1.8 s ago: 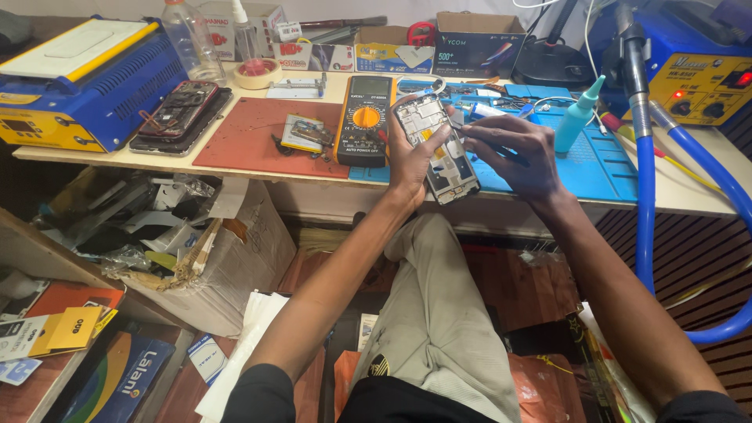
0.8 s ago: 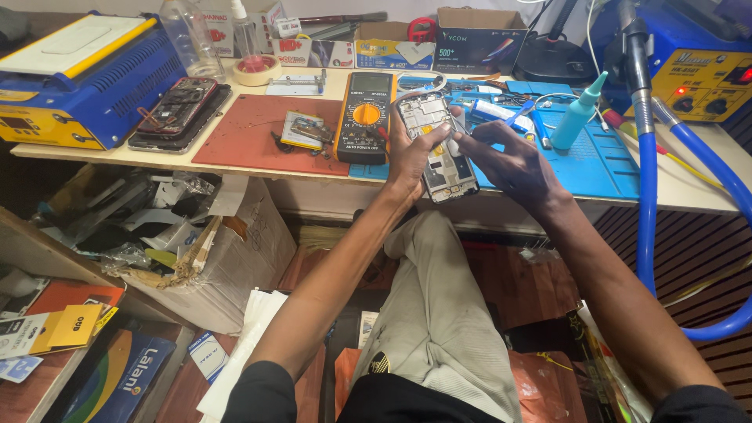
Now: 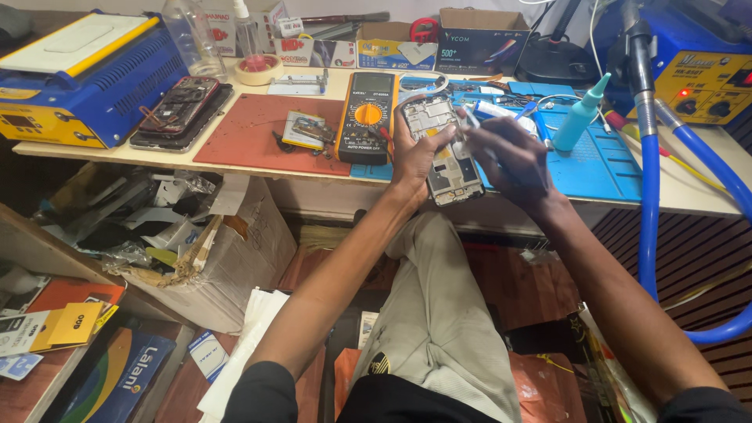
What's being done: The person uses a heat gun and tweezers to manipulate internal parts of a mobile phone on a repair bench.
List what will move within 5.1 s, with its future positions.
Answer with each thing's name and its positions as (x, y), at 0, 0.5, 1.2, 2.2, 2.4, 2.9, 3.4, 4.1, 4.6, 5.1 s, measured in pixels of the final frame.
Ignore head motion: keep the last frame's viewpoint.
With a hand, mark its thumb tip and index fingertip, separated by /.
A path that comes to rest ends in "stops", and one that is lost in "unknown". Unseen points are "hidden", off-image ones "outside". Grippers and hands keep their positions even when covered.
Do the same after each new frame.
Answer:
black tweezers: (483, 133) (518, 121) (510, 140) (500, 158) (502, 160) (501, 161) (500, 163) (508, 155) (505, 156) (500, 159)
right hand: (476, 143)/(468, 127) (487, 123)/(482, 106) (475, 134)/(475, 122) (471, 144)/(468, 134) (469, 145)/(466, 137) (469, 145)/(466, 135) (472, 145)/(466, 135) (475, 139)/(473, 127) (472, 140)/(472, 128) (470, 142)/(466, 134)

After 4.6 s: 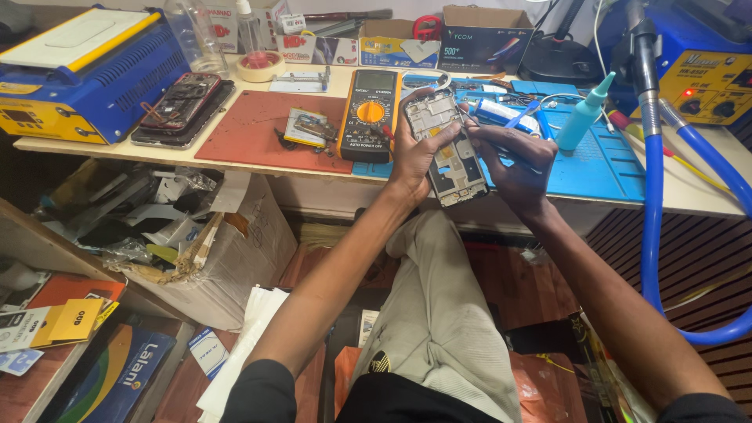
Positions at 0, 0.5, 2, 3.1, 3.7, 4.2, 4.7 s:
opened phone chassis: (445, 148) (446, 148) (447, 151) (452, 147) (457, 152) stops
black tweezers: (509, 154) (503, 157) (495, 170) (533, 124) (547, 105) (543, 101) (553, 98)
left hand: (457, 130)/(433, 90) (457, 128)/(434, 91) (457, 134)/(440, 94) (467, 132)/(455, 90) (476, 138)/(466, 100) (481, 144)/(475, 106) (479, 135)/(461, 95)
right hand: (475, 137)/(475, 126) (473, 140)/(469, 132) (484, 155)/(467, 148) (504, 115)/(514, 108) (515, 108)/(527, 102) (514, 111)/(521, 102) (523, 97)/(529, 93)

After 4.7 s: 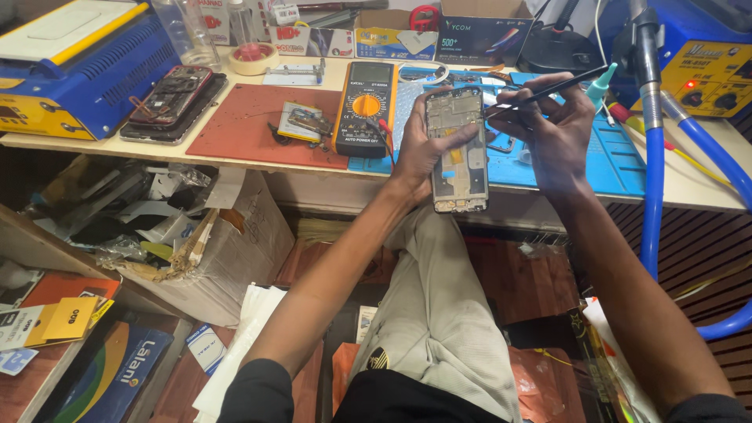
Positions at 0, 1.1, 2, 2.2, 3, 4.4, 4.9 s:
opened phone chassis: (457, 149) (449, 138) (448, 137) (446, 135) (441, 134) (443, 137) (450, 138)
black tweezers: (550, 90) (553, 91) (544, 105) (520, 123) (492, 149) (488, 149) (514, 147)
left hand: (475, 129)/(457, 88) (454, 114)/(450, 95) (447, 111)/(441, 95) (452, 113)/(447, 98) (451, 115)/(433, 93) (455, 120)/(438, 92) (459, 119)/(451, 93)
right hand: (520, 89)/(525, 85) (510, 100)/(520, 78) (496, 111)/(512, 100) (486, 119)/(497, 116) (471, 135)/(476, 136) (470, 138)/(476, 139) (476, 125)/(489, 126)

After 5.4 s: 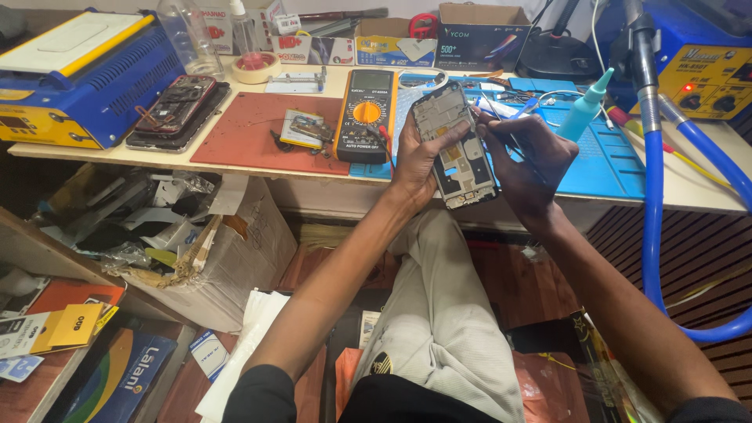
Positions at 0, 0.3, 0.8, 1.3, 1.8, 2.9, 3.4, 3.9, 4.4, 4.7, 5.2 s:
black tweezers: (519, 148) (532, 138) (541, 91) (514, 98) (507, 101) (489, 110) (486, 111) (486, 109) (494, 114) (485, 120) (495, 112)
left hand: (464, 129)/(449, 100) (466, 129)/(456, 101) (469, 129)/(458, 97) (469, 129)/(460, 104) (474, 134)/(467, 111) (470, 135)/(467, 114) (470, 136)/(468, 113) (470, 138)/(468, 113) (469, 137)/(460, 118) (472, 135)/(461, 122) (476, 137)/(466, 116)
right hand: (480, 126)/(493, 124) (491, 119)/(508, 112) (532, 90)/(522, 92) (482, 121)/(483, 111) (484, 122)/(488, 121) (479, 131)/(482, 130) (476, 132)/(479, 132) (477, 130)/(477, 131) (475, 131)/(478, 124) (470, 132)/(479, 124) (486, 122)/(482, 116)

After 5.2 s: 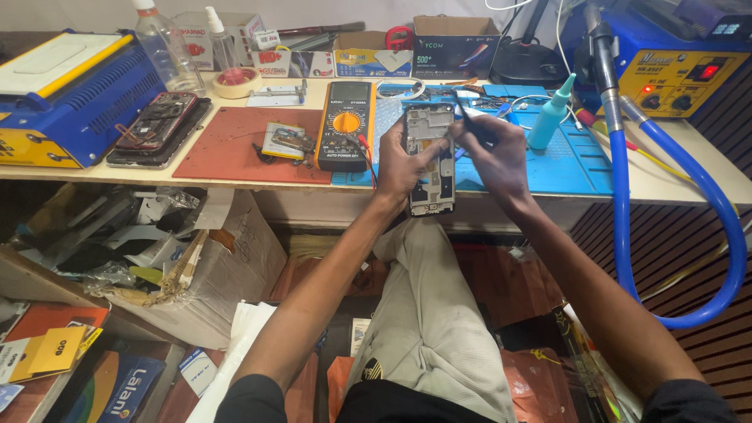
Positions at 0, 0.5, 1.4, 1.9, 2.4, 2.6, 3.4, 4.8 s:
opened phone chassis: (430, 159) (431, 159) (452, 138) (442, 124) (421, 117) (418, 111) (419, 114) (420, 119)
black tweezers: (466, 118) (545, 85) (544, 94) (540, 110) (529, 111) (520, 115) stops
left hand: (449, 142)/(440, 122) (448, 144)/(441, 121) (402, 97)/(453, 104) (459, 143)/(469, 123) (440, 132)/(432, 115) (440, 133)/(435, 113) (443, 137)/(433, 112) (448, 141)/(434, 117)
right hand: (458, 128)/(454, 122) (519, 86)/(506, 90) (501, 99)/(511, 87) (504, 97)/(519, 91) (482, 110)/(495, 105) (477, 112)/(491, 108) (475, 117)/(488, 114) (478, 125)/(488, 119)

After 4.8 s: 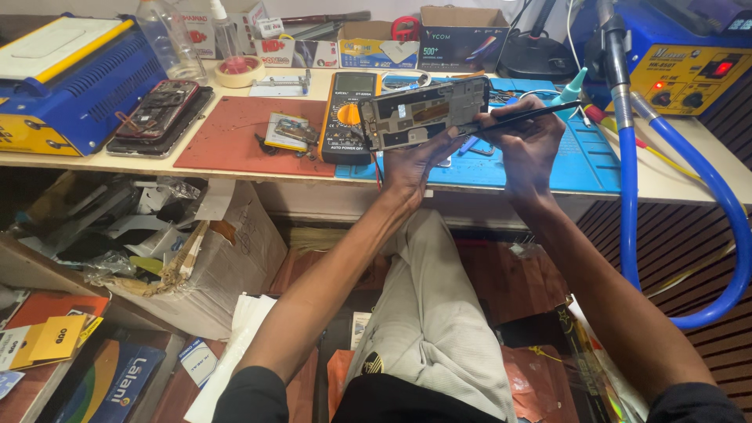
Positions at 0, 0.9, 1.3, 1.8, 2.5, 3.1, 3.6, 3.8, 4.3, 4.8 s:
opened phone chassis: (425, 114) (423, 112) (408, 111) (408, 115) (403, 120) (416, 121) (415, 123) (412, 120) stops
black tweezers: (526, 115) (546, 108) (537, 92) (513, 119) (495, 117) (533, 93) (516, 105) (514, 111) (508, 117) (504, 120)
left hand: (453, 137)/(440, 113) (447, 136)/(438, 112) (426, 124)/(427, 113) (429, 129)/(428, 112) (425, 134)/(402, 90) (447, 142)/(412, 91) (452, 146)/(415, 89) (448, 141)/(410, 93) stops
right hand: (484, 121)/(496, 115) (498, 102)/(514, 97) (510, 103)/(523, 80) (501, 129)/(496, 114) (482, 142)/(477, 125) (510, 106)/(522, 83) (488, 115)/(490, 106) (488, 120)/(493, 111) (484, 123)/(490, 114) (485, 124)/(487, 115)

